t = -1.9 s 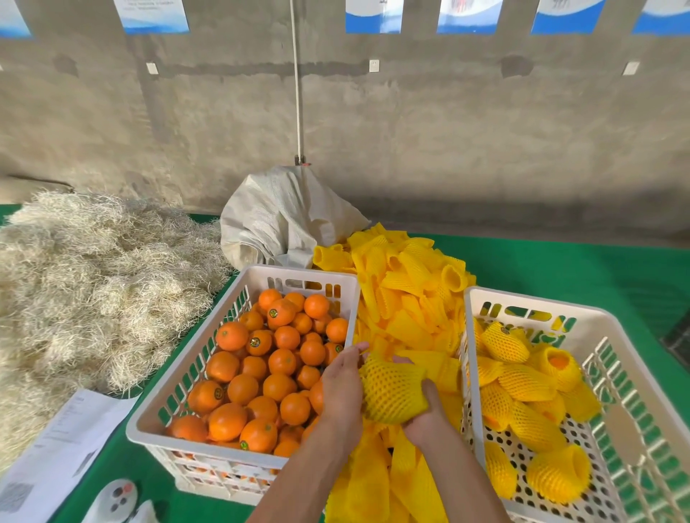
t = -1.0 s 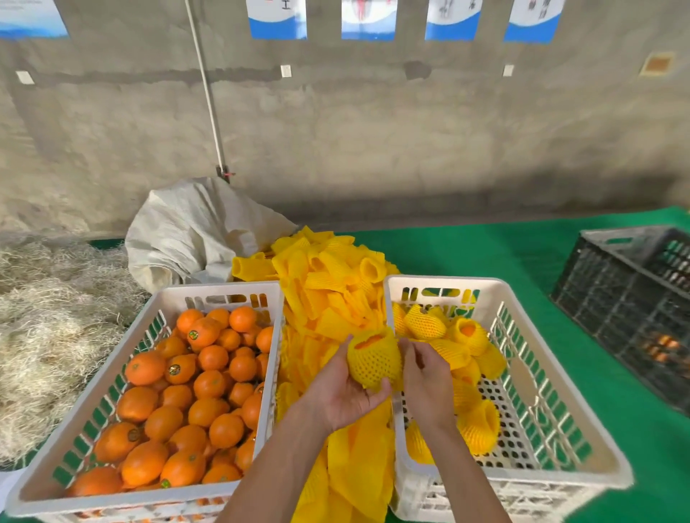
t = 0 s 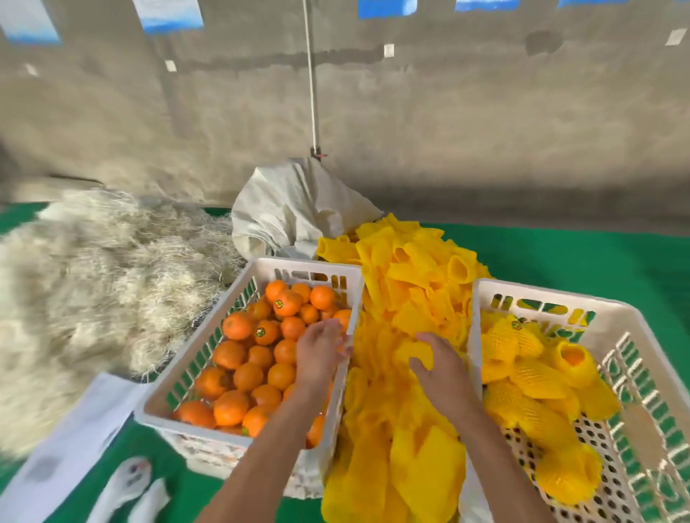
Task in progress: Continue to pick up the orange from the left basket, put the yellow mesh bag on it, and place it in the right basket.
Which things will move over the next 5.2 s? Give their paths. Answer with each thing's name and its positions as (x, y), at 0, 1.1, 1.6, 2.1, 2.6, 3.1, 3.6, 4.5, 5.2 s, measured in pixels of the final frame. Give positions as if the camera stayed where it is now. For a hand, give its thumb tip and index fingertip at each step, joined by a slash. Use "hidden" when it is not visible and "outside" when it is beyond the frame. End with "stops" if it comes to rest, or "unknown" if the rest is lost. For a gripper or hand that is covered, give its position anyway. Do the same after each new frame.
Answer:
orange: (258, 421) (257, 422) (332, 333) (379, 341) (385, 366) (410, 348) (402, 343) (390, 336) (393, 305)
yellow mesh sleeve: hidden (385, 351) (368, 332) (396, 342) (387, 356) (448, 371) (418, 347) (347, 320) (327, 316)
left hand: (335, 324)/(341, 326) (278, 422)/(254, 405) (335, 319)/(332, 307) (421, 359)/(388, 306) (374, 348)/(389, 352) (351, 339)/(376, 339) (442, 360)/(401, 332) (339, 322)/(346, 323) (302, 305)/(319, 311)
right hand: (413, 357)/(417, 334) (363, 349)/(367, 351) (390, 327)/(391, 314) (408, 348)/(399, 331) (405, 353)/(398, 347) (454, 354)/(441, 346) (445, 351)/(445, 342) (389, 338)/(404, 329) (390, 292)/(397, 302)

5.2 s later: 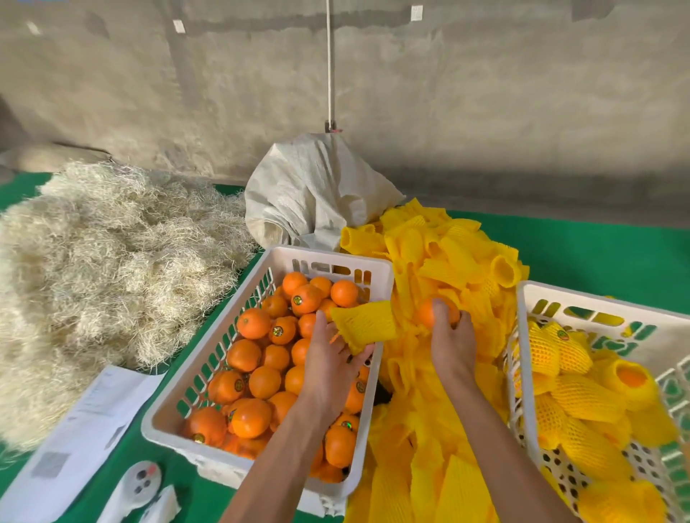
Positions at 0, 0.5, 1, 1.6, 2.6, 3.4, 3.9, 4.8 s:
orange: (438, 313) (393, 322) (413, 325) (430, 338) (412, 332) (431, 347) (513, 359) (599, 377)
yellow mesh sleeve: (363, 324) (371, 320) (379, 316) (409, 343) (422, 323) (437, 333) (510, 346) (600, 368)
left hand: (336, 311)/(353, 316) (411, 350)/(395, 310) (385, 333)/(389, 330) (407, 334)/(412, 321) (443, 356)/(417, 316) (446, 367)/(426, 315) (572, 402)/(543, 337) (627, 375)/(621, 360)
right hand: (438, 299)/(440, 307) (400, 303)/(387, 318) (422, 325)/(415, 320) (422, 340)/(444, 324) (454, 357)/(458, 344) (446, 363)/(464, 324) (583, 374)/(565, 352) (624, 385)/(660, 369)

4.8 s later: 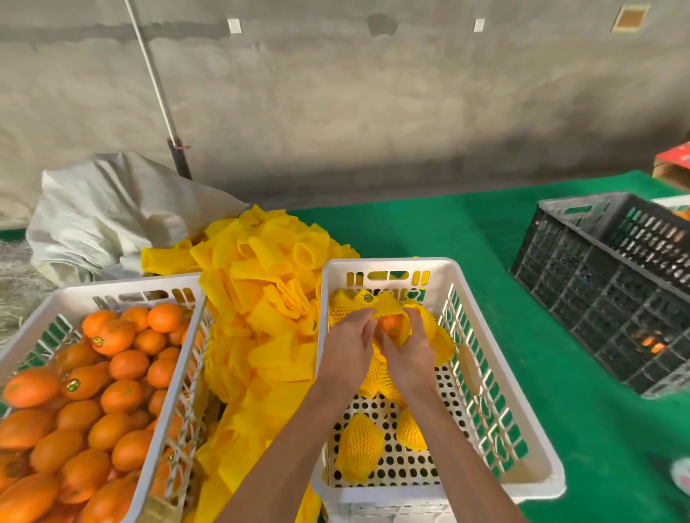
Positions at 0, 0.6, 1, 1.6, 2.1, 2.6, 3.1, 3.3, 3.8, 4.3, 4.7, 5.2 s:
orange: (135, 450) (135, 450) (135, 450) (135, 452) (96, 374) (166, 363) (226, 364) (232, 370) (246, 386) (240, 397) (240, 381) (343, 357)
yellow mesh sleeve: hidden hidden hidden (256, 404) (198, 359) (217, 344) (252, 347) (256, 353) (271, 371) (267, 383) (266, 365) (353, 346)
left hand: (375, 318)/(376, 307) (210, 363)/(206, 345) (110, 435)/(92, 425) (141, 466)/(137, 421) (115, 368)/(100, 357) (194, 367)/(183, 315) (198, 356)/(227, 355) (201, 366)/(241, 363) (227, 371)/(264, 367) (222, 367)/(255, 370) (240, 351)/(223, 351) (289, 329)/(305, 331)
right hand: (382, 327)/(406, 305) (283, 349)/(283, 343) (222, 426)/(238, 406) (220, 405)/(229, 400) (190, 346)/(178, 343) (191, 338)/(188, 352) (258, 332)/(254, 328) (260, 328)/(261, 331) (286, 336)/(282, 358) (282, 348)/(286, 353) (228, 390)/(254, 356) (323, 363)/(359, 338)

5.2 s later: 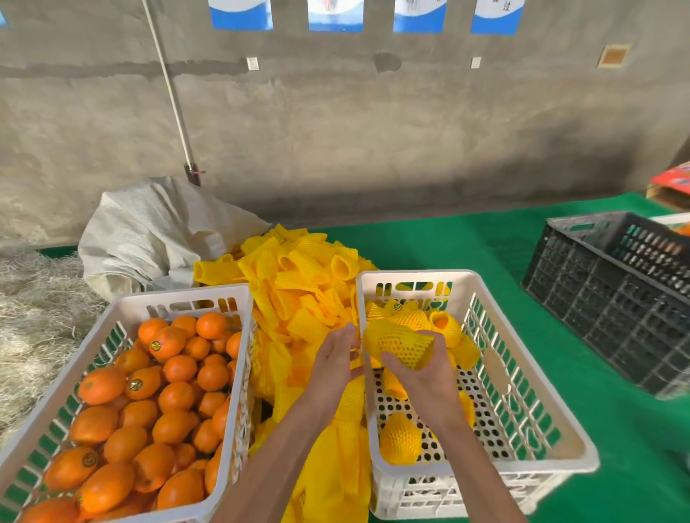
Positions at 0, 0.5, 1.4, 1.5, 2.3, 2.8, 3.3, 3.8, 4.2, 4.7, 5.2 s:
orange: (401, 347) (473, 371) hidden hidden hidden hidden hidden hidden hidden hidden hidden
yellow mesh sleeve: (397, 345) (469, 391) stops
orange: hidden hidden (208, 371) (210, 370) (260, 301) (288, 311) (301, 316) (289, 300) (373, 287) (367, 298) (367, 298)
yellow mesh sleeve: hidden hidden (295, 323) (295, 323) (308, 299) (298, 308) (304, 316) (290, 299) (373, 286) (365, 297) (365, 297)
left hand: (350, 325)/(361, 328) (332, 336)/(342, 338) (222, 373)/(223, 356) (227, 379)/(222, 358) (270, 292)/(269, 286) (293, 309)/(293, 289) (288, 304)/(305, 307) (285, 300)/(286, 301) (282, 302)/(292, 303) (263, 295)/(267, 299) (227, 352)/(212, 322)
right hand: (383, 353)/(411, 332) (395, 352)/(400, 340) (270, 352)/(271, 346) (275, 341)/(276, 352) (321, 294)/(321, 290) (310, 307)/(305, 299) (315, 293)/(308, 297) (285, 305)/(306, 282) (375, 299)/(389, 273) (309, 323)/(311, 310) (281, 355)/(298, 362)

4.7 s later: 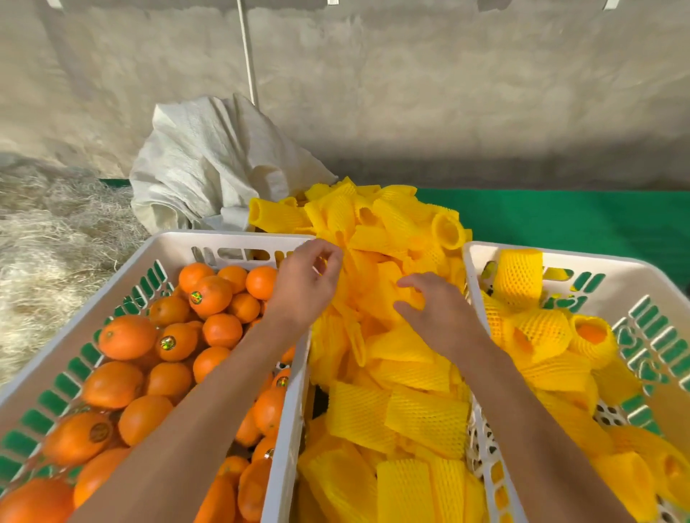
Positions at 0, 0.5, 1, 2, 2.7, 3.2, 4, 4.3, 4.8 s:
orange: (262, 283) (262, 283) (268, 289) (349, 267) (380, 283) (390, 295) (516, 268) (521, 293) (521, 293)
yellow mesh sleeve: hidden (376, 309) (374, 310) (377, 273) (380, 281) (393, 295) (510, 266) (519, 292) (519, 292)
left hand: (337, 253)/(341, 260) (276, 321)/(262, 280) (263, 303)/(267, 273) (350, 274)/(344, 246) (360, 270)/(380, 271) (371, 267)/(394, 273) (351, 251)/(360, 248) (277, 257)/(292, 249) (292, 333)/(290, 294)
right hand: (396, 302)/(398, 284) (349, 340)/(372, 353) (358, 316)/(360, 330) (392, 268)/(383, 257) (397, 257)/(385, 256) (405, 273)/(382, 289) (509, 285)/(527, 252) (465, 264)/(464, 246) (364, 348)/(377, 317)

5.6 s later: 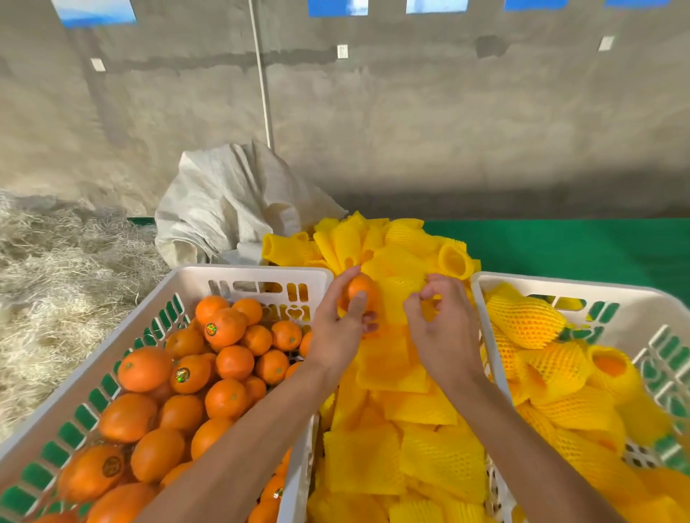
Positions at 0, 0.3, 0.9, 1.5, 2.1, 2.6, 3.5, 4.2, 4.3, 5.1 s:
orange: (360, 292) (357, 297) (361, 292) (392, 315) (389, 305) (519, 291) (523, 390) hidden hidden hidden
yellow mesh sleeve: (397, 291) (383, 301) (388, 309) (397, 315) (388, 305) (514, 286) (523, 390) hidden hidden hidden
orange with sticker: (224, 328) (224, 328) (224, 328) (224, 328) (224, 328) (224, 328) (224, 328) (225, 330) (225, 330) (356, 300)
yellow mesh sleeve: hidden hidden hidden hidden hidden hidden (372, 363) (367, 339) (366, 336) (390, 293)
left hand: (364, 288)/(362, 266) (388, 297)/(364, 273) (362, 298)/(354, 271) (370, 300)/(392, 309) (364, 298)/(383, 307) (377, 302)/(386, 304) (275, 355)/(276, 324) (251, 341)/(254, 310) (246, 341)/(251, 315) (379, 290)/(380, 272)
right hand: (412, 293)/(419, 296) (385, 307)/(382, 294) (405, 299)/(398, 292) (421, 300)/(405, 303) (380, 301)/(402, 272) (491, 288)/(525, 263) (387, 367)/(390, 343) (376, 342)/(389, 343) (370, 331)/(385, 339) (397, 284)/(384, 279)

